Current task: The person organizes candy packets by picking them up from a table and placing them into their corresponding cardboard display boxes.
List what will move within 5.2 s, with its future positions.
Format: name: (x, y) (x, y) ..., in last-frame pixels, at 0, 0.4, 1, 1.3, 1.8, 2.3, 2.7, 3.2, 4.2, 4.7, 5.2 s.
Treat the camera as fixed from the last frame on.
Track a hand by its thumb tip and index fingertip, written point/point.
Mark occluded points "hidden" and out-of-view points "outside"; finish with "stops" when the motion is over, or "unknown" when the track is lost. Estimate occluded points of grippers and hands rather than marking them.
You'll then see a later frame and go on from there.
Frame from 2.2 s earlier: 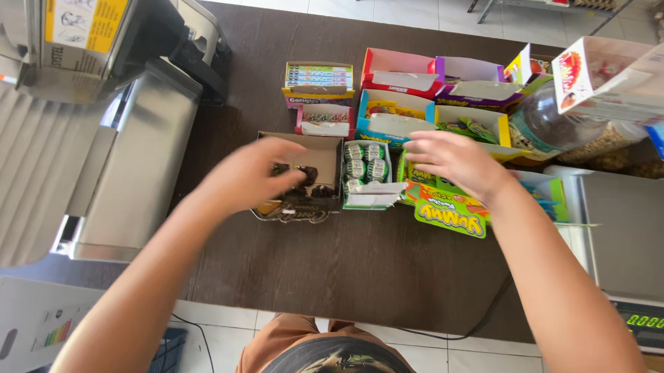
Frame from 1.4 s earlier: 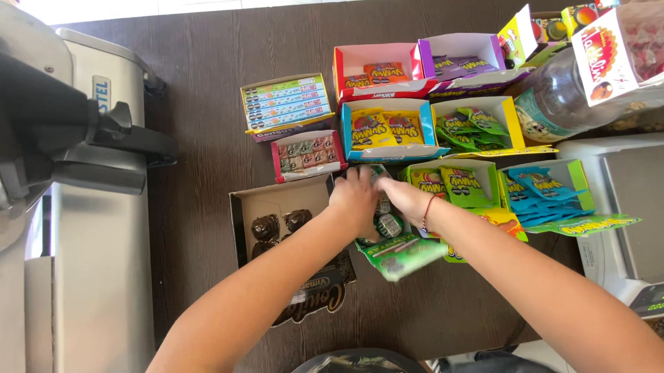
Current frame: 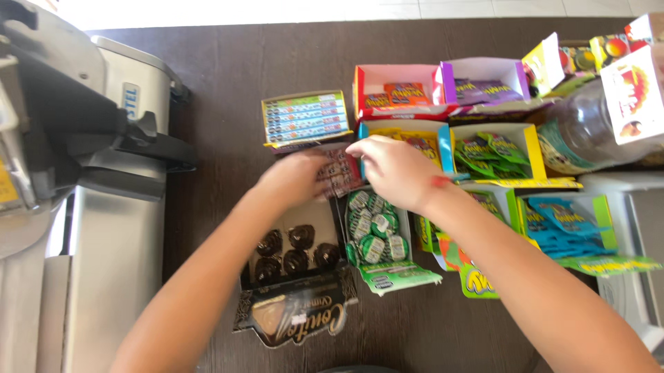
bunch of yellow candy packets: (417, 143) (417, 143) (417, 143) (417, 143) (399, 150) (394, 151) (457, 147) (522, 215) hidden hidden hidden
bunch of light green candy packets: (471, 212) (471, 212) (471, 212) (471, 212) (471, 212) (471, 212) (471, 212) (457, 213) (527, 134) (440, 151) (405, 153)
bunch of blue candy packets: (560, 223) (560, 223) (560, 223) (560, 223) (560, 223) (560, 223) hidden hidden (567, 220) (501, 150) (489, 135)
bunch of green candy packets: (491, 156) (491, 156) (491, 156) (491, 156) (491, 156) (491, 156) (491, 156) (491, 156) (491, 156) (498, 154) (506, 152)
left hand: (325, 188)/(328, 167) (328, 169)/(336, 151) (339, 176)/(352, 158) (382, 206)/(401, 183) (360, 158)/(362, 150) (382, 177)/(386, 134) (413, 166)/(405, 136) (454, 228)/(458, 219) (516, 143)/(481, 137) (458, 135)/(448, 132) (387, 120)/(405, 91)
right hand: (367, 158)/(353, 152) (354, 174)/(363, 157) (375, 181)/(378, 165) (396, 163)/(392, 152) (372, 173)/(393, 130) (404, 157)/(392, 137) (475, 146)/(471, 124) (514, 206)/(504, 185) (592, 214)/(593, 222) (530, 117)/(514, 133) (501, 148)/(487, 128)

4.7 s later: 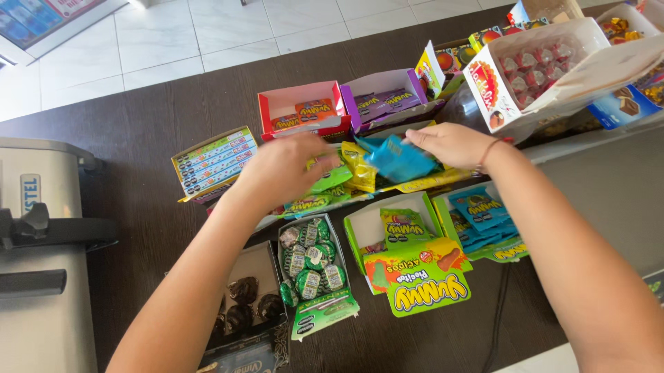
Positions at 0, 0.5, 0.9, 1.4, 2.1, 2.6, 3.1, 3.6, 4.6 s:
red Yummy display box: (303, 111) (310, 122) (316, 114) (304, 111) (285, 106) (285, 106) (285, 106) (281, 97) (215, 111)
Jelly Pizza display box: (462, 57) (462, 57) (462, 57) (462, 57) (462, 57) (462, 57) (462, 57) (462, 57) (436, 47)
bunch of blue candy packets: (397, 157) (386, 149) stops
bunch of orange candy packets: (309, 112) (318, 122) (313, 117) (303, 92) (378, 168) (400, 158) stops
bunch of green candy packets: (413, 157) (415, 155) (428, 110) (364, 99) (375, 122) (486, 209) (458, 126) (373, 79) (304, 117)
purple candy packet: hidden hidden hidden hidden (408, 118) (440, 179) (439, 285) stops
left hand: (335, 159)/(334, 155) (307, 145)/(317, 114) (294, 111)/(300, 107) (278, 75)/(284, 63) (401, 173)/(413, 174) (376, 163)/(383, 131) (381, 145)/(383, 121) (287, 125)/(278, 107) (213, 174)/(199, 141)
right hand: (406, 125)/(407, 139) (410, 150)/(395, 134) (452, 114)/(432, 87) (350, 68)/(345, 76) (378, 108)/(374, 112) (468, 166)/(459, 172) (472, 102)/(472, 86) (402, 79)/(394, 62) (387, 78)/(389, 70)

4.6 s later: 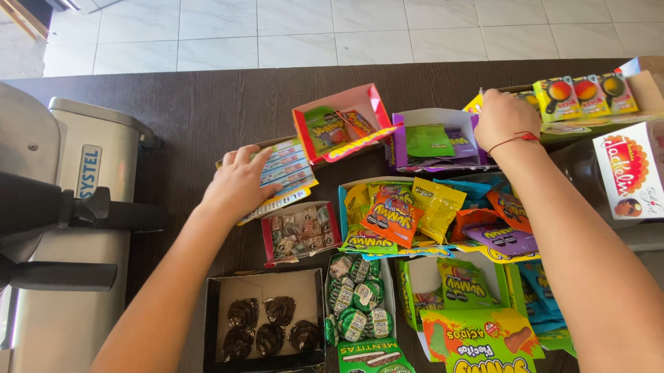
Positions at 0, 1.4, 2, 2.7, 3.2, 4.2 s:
Jelly Pizza display box: (560, 104) (533, 192) (518, 192) (513, 195) (512, 190) (517, 193)
yellow box of candy sticks: (275, 174) (241, 195) (239, 209) (237, 206) (240, 209) (229, 214)
left hand: (279, 187)/(271, 147) (226, 205)/(225, 160) (260, 197)/(235, 173) (258, 197)/(235, 172) (268, 216)/(237, 177) (268, 187)/(242, 179)
right hand: (489, 122)/(491, 113) (522, 229)/(539, 211) (497, 192)/(491, 203) (520, 193)/(503, 189) (506, 179)/(490, 182) (506, 180)/(487, 183)

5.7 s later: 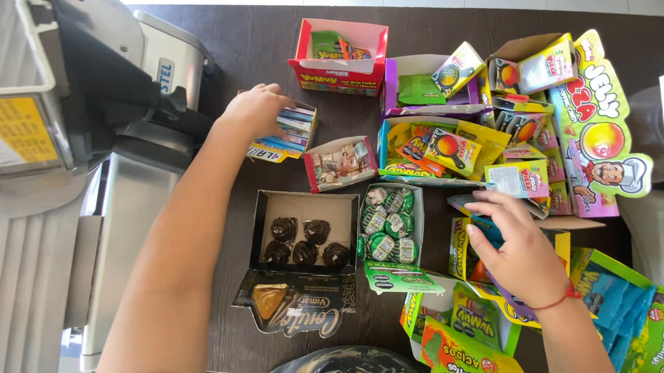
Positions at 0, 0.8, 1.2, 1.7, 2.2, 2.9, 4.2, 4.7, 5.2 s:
yellow box of candy sticks: (280, 127) (272, 132) (280, 129) (281, 131) (281, 126) (280, 127) (291, 137) (290, 138) (285, 139)
left hand: (286, 139)/(296, 108) (288, 175)/(279, 149) (283, 147)/(284, 104) (284, 156)/(283, 111) (279, 139)/(281, 103) (287, 66)/(273, 92) (302, 150)/(289, 117) (290, 137)/(282, 108) (267, 94)/(274, 112)
right hand: (471, 229)/(468, 208) (339, 233)/(331, 218) (346, 209)/(339, 200) (361, 225)/(355, 208) (376, 235)/(368, 216) (382, 238)/(373, 220) (355, 168)/(345, 166) (320, 191)/(323, 167) (310, 149)/(296, 108)

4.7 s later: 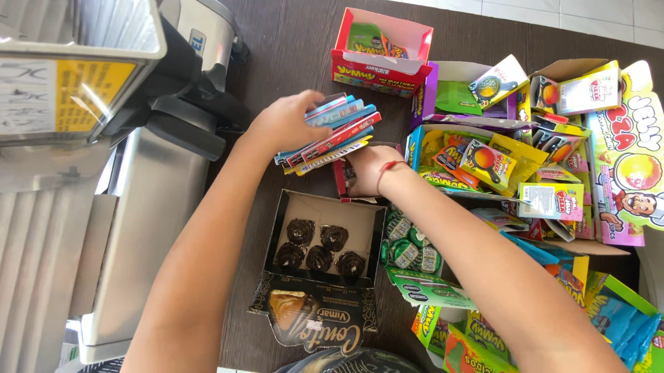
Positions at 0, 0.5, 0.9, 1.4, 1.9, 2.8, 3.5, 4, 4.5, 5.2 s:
green Yummy Acidos display box: (462, 337) (462, 337) (462, 337) (462, 337) (462, 337) (462, 337) (462, 337) (462, 337) (480, 352) (491, 371)
black box of chocolate cones: (322, 257) (322, 257) (322, 257) (322, 257) (322, 257) (322, 257) (322, 257) (322, 257) (301, 257) (292, 267)
left hand: (330, 133)/(322, 101) (316, 85)/(311, 104) (350, 155)/(316, 125) (354, 152)/(319, 132) (359, 99)/(336, 120) (327, 161)/(351, 115) (329, 345)/(331, 267) (391, 365)/(399, 327) (340, 349)/(354, 324) outside/(418, 363)
right hand: (349, 191)/(352, 167) (360, 150)/(347, 104) (347, 184)/(337, 168) (344, 172)/(336, 168) (346, 169)/(339, 166) (353, 181)/(349, 169) (510, 292)/(497, 253) outside/(525, 364) outside/(449, 351) outside

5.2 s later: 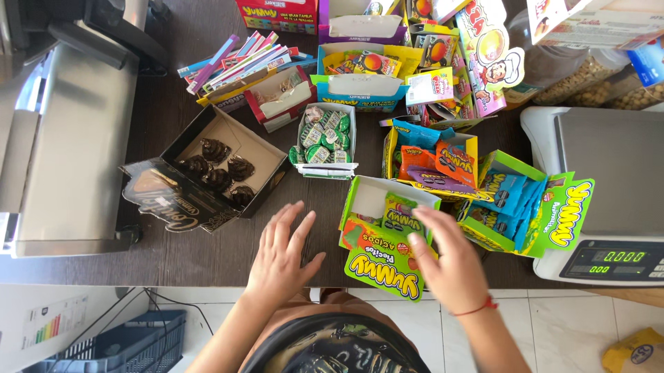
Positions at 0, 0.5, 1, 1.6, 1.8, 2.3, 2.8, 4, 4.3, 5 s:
green Yummy Acidos display box: (389, 228) (389, 228) (389, 228) (388, 229) (386, 226) (324, 225) (319, 221) (327, 233) (329, 231) (324, 234)
left hand: (320, 252)/(312, 215) (264, 261)/(255, 284) (231, 267)/(213, 294) (285, 264)/(283, 243) (330, 302)/(334, 249) (323, 271)/(309, 240) (277, 188)/(285, 192) (300, 195)/(293, 190) (305, 206)/(295, 189) (289, 192)/(283, 175)
right hand: (413, 239)/(414, 211) (361, 272)/(367, 290) (327, 281)/(341, 317) (400, 254)/(433, 230) (402, 238)/(420, 238) (344, 274)/(332, 256) (344, 256)/(352, 229) (354, 206)/(364, 210) (355, 222)/(369, 202) (348, 215)/(356, 199)

